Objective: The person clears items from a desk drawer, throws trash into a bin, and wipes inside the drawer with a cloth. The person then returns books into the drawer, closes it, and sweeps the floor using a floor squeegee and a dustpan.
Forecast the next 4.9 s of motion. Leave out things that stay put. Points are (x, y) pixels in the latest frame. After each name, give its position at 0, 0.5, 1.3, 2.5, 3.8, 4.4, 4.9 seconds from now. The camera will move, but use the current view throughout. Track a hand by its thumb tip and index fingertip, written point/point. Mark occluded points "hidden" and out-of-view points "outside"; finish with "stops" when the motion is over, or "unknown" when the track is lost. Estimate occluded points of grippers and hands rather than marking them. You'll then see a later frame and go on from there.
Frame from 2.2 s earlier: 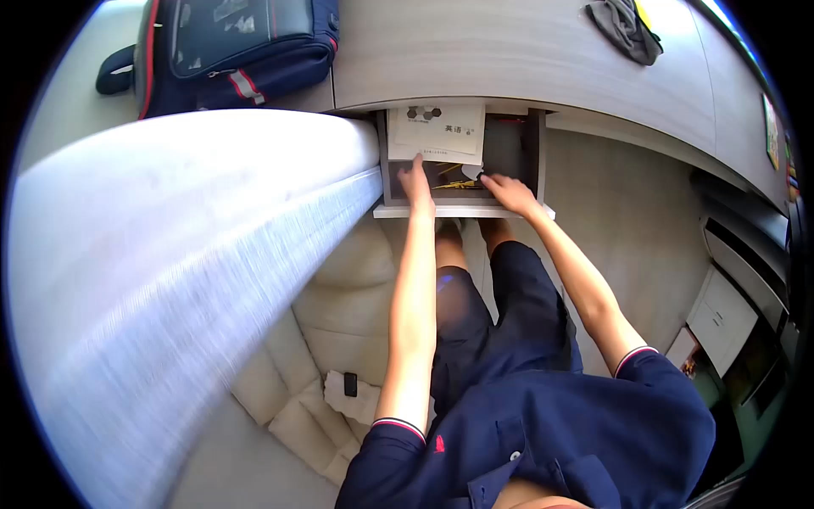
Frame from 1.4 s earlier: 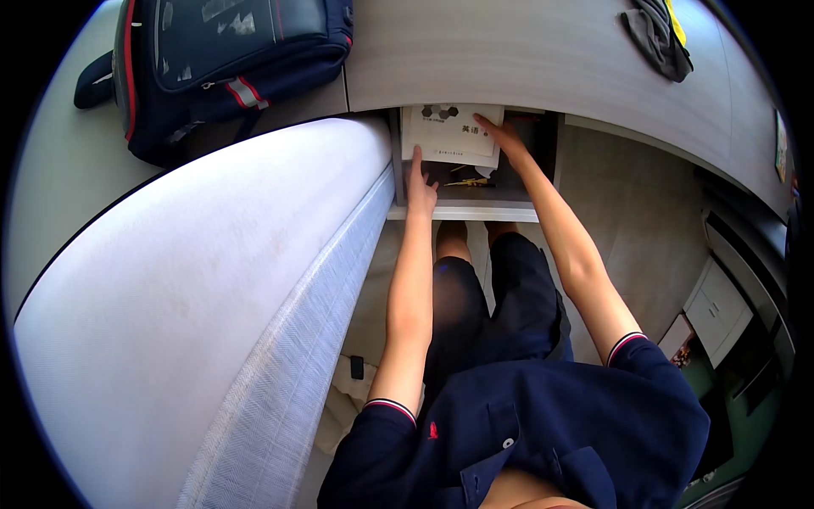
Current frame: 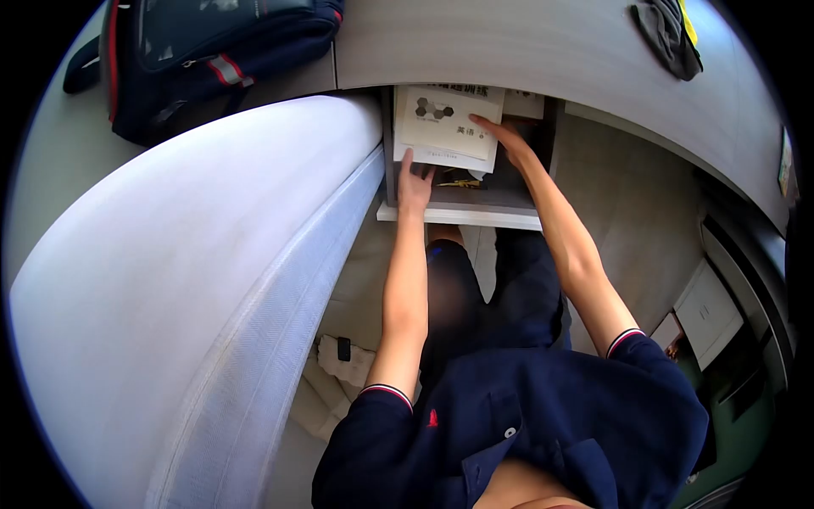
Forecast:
gray drawer with white front: (471, 165) (471, 165) (471, 165) (471, 165) (471, 165) (471, 165) (432, 77)
stack of white workbooks: (446, 122) (454, 118) (451, 118) (446, 120) outside outside outside
left hand: (408, 152)/(410, 149) (409, 149)/(413, 143) (403, 152)/(408, 144) (380, 131)/(404, 133) outside outside (274, 230)/(270, 202)
right hand: (472, 120)/(474, 121) (477, 118)/(482, 112) (470, 119)/(478, 116) (473, 118)/(476, 116) outside outside (460, 132)/(463, 120)

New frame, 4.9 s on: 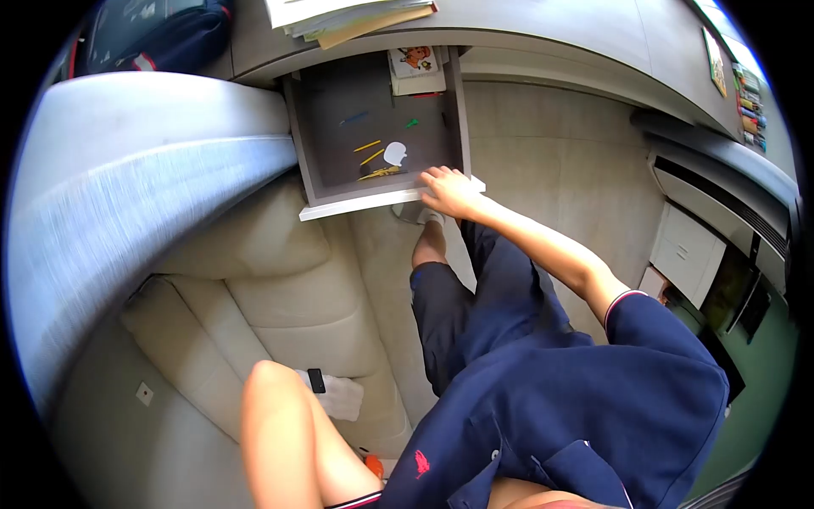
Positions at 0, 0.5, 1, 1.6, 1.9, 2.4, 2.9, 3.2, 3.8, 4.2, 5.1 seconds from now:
small illustrated books: (416, 69) (406, 72) (408, 73) (405, 65) (410, 55) (480, 82) hidden hidden hidden hidden hidden
blue pencil: (354, 118) (354, 118) (354, 118) (354, 118) (354, 118) (354, 118) (354, 118) (354, 118) hidden hidden (375, 161)
red pencil: hidden hidden hidden hidden hidden (428, 102) (428, 102) (428, 102) hidden hidden (401, 145)
left hand: outside (313, 457)/(302, 435) (294, 268)/(291, 254) (379, 173)/(372, 182) (378, 172)/(373, 180) (377, 174)/(373, 182) (379, 176)/(373, 180) (357, 118)/(350, 108) (365, 153)/(361, 132) (352, 166)/(349, 156) (377, 148)/(369, 148)
right hand: (426, 197)/(425, 179) (413, 89)/(398, 61) (409, 102)/(387, 70) (404, 100)/(390, 76) (416, 85)/(400, 71) (519, 103)/(534, 72) outside (468, 61)/(466, 47) (429, 103)/(427, 95) (431, 110)/(427, 103) (397, 126)/(391, 132)

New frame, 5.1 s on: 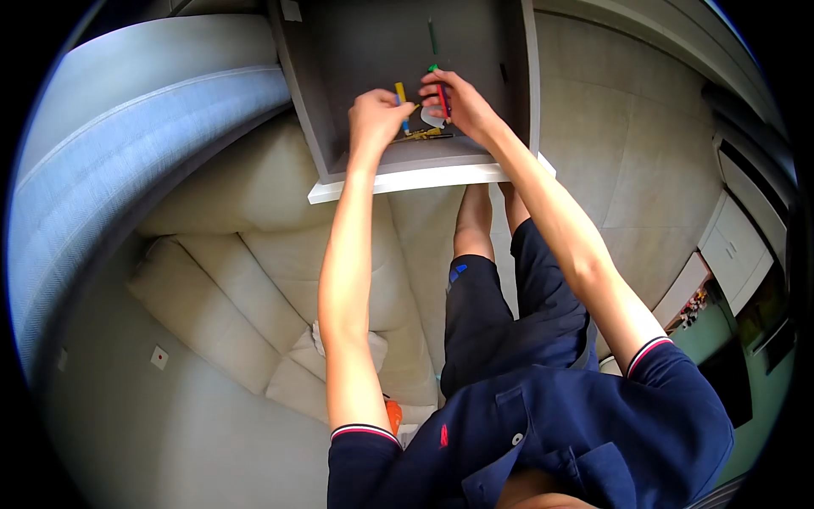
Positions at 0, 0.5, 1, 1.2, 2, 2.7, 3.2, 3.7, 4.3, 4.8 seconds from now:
blue pencil: (406, 122) (418, 121) (429, 123) (421, 120) (485, 65) (467, 99) (469, 107) (487, 72) (487, 66) (723, 135)
yellow pencil: (401, 94) (455, 121) (450, 119) (470, 116) (488, 106) (475, 122) (474, 129) hidden hidden hidden
yellow pencil: (409, 111) (412, 108) (442, 116) (467, 116) (492, 108) (479, 124) (477, 132) hidden hidden hidden
dark green pencil: (432, 36) (432, 36) (432, 36) (432, 36) (450, 30) (475, 115) (474, 121) hidden hidden hidden
thin gold ornament: (426, 134) (426, 134) (426, 134) (426, 134) (426, 134) (429, 132) (403, 110) (448, 124) hidden hidden
left hand: (407, 105)/(396, 103) (406, 123)/(396, 118) (430, 103)/(430, 108) (420, 113)/(407, 118) (447, 41)/(437, 35) (416, 134)/(410, 127) (401, 120)/(393, 114) (445, 138)/(438, 133) (373, 109)/(366, 130) outside
right hand: (435, 74)/(426, 82) (434, 83)/(429, 91) (430, 83)/(428, 88) (453, 82)/(445, 84) (479, 65)/(472, 69) (461, 93)/(449, 84) (461, 99)/(455, 95) (485, 83)/(505, 70) (484, 71)/(495, 73) (719, 124)/(712, 125)

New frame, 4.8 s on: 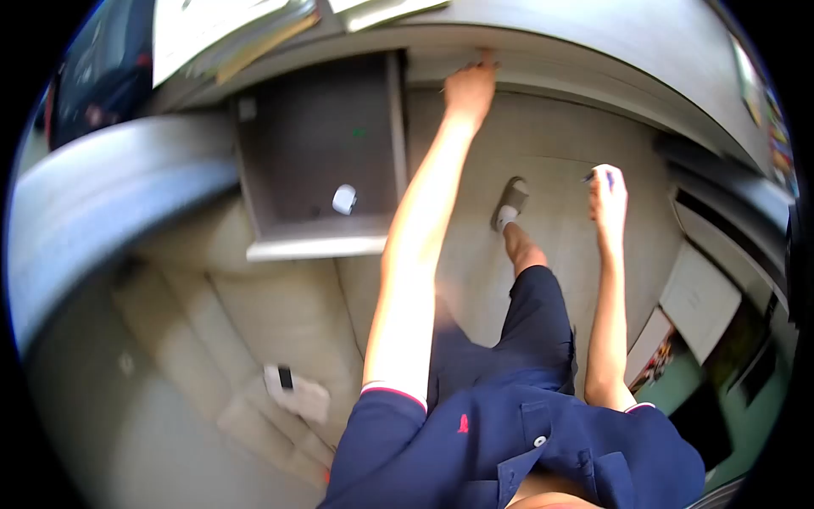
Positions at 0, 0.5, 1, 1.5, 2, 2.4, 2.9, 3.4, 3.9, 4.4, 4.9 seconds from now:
gray drawer with white front: (521, 70) (501, 62) (510, 106) (510, 125) (514, 127) (521, 127) (512, 91) (512, 91) (512, 91) hidden hidden
blue pencil: (609, 179) (565, 77) (492, 109) (567, 186) (548, 207) (508, 205) (456, 183) (381, 157) (722, 328) (737, 388) (640, 458)
red pencil: hidden hidden hidden hidden hidden hidden hidden (385, 187) (707, 349) hidden hidden
small green peg: (357, 131) (357, 131) (357, 131) (357, 131) (357, 131) (357, 131) (360, 149) (364, 174) hidden hidden hidden
white paper cutout: (345, 200) (345, 200) (345, 200) (345, 200) (345, 200) (345, 200) (338, 219) (351, 220) (705, 318) (740, 373) (644, 450)
thin gold ornament: hidden hidden (487, 159) (380, 180) (303, 203) (321, 226) (393, 243) (537, 279) (705, 327) (744, 377) (655, 453)
left hand: (487, 69)/(484, 50) (492, 71)/(483, 53) (483, 165)/(481, 144) (494, 164)/(499, 156) (315, 212)/(300, 212) (323, 232)/(319, 233) (343, 225)/(322, 219) (355, 223)/(342, 222) (706, 334)/(704, 329) (741, 374)/(746, 377) (652, 457)/(649, 453)
right hand: (598, 170)/(594, 173) (548, 77)/(552, 72) (488, 120)/(486, 111) (553, 182)/(552, 180) (527, 204)/(530, 203) (490, 205)/(491, 191) (371, 151)/(366, 150) (360, 172)/(345, 180) (723, 336)/(708, 324) (739, 384)/(735, 386) (644, 456)/(648, 452)

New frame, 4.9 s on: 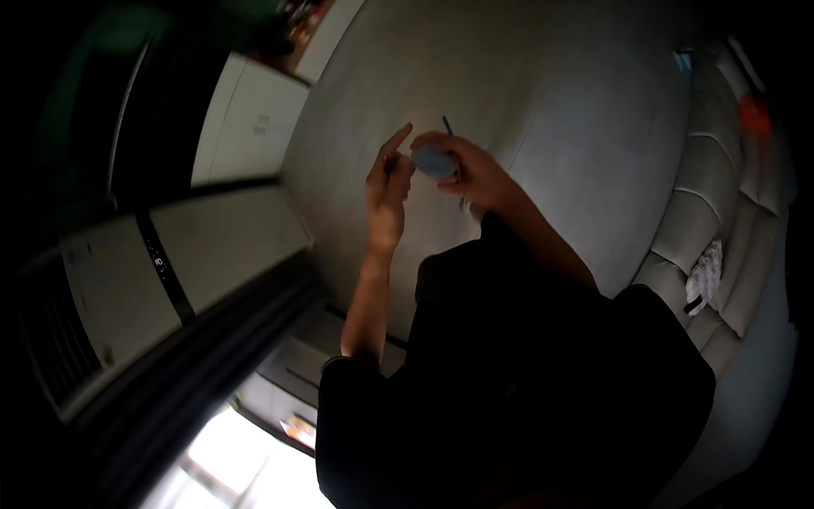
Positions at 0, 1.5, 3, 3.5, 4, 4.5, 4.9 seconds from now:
blue pencil: (448, 127) hidden outside hidden hidden hidden hidden
white paper cutout: (434, 160) outside hidden hidden hidden hidden hidden
left hand: (405, 156)/(408, 133) outside outside outside outside outside (640, 237)/(635, 239)
right hand: (439, 151)/(417, 150) outside outside outside outside (509, 10)/(509, 12) (471, 65)/(476, 59)

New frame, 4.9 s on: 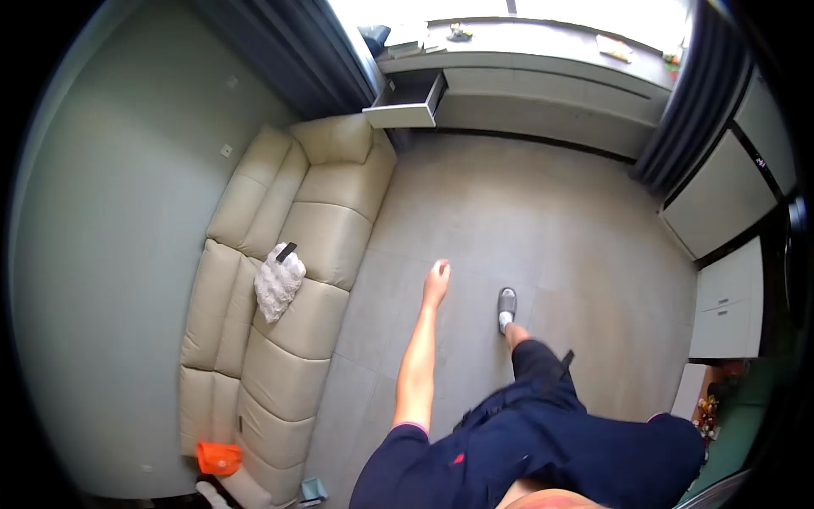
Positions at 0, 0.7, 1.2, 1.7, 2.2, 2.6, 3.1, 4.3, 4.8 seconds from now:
gray and yellow cloth: (459, 33) (459, 33) (449, 27) (395, 97) (410, 108) (416, 97) (413, 87) (421, 101) (403, 98)
left hand: (445, 259)/(445, 258) (385, 104)/(380, 117) (379, 102)/(374, 107) stops
right hand: (602, 383)/(596, 392) (463, 31)/(467, 28) (454, 24)/(456, 21) (395, 93)/(390, 86) (416, 103)/(406, 106) (426, 90)/(412, 93) (405, 85)/(407, 78) (426, 96)/(425, 101) (406, 97)/(398, 93)

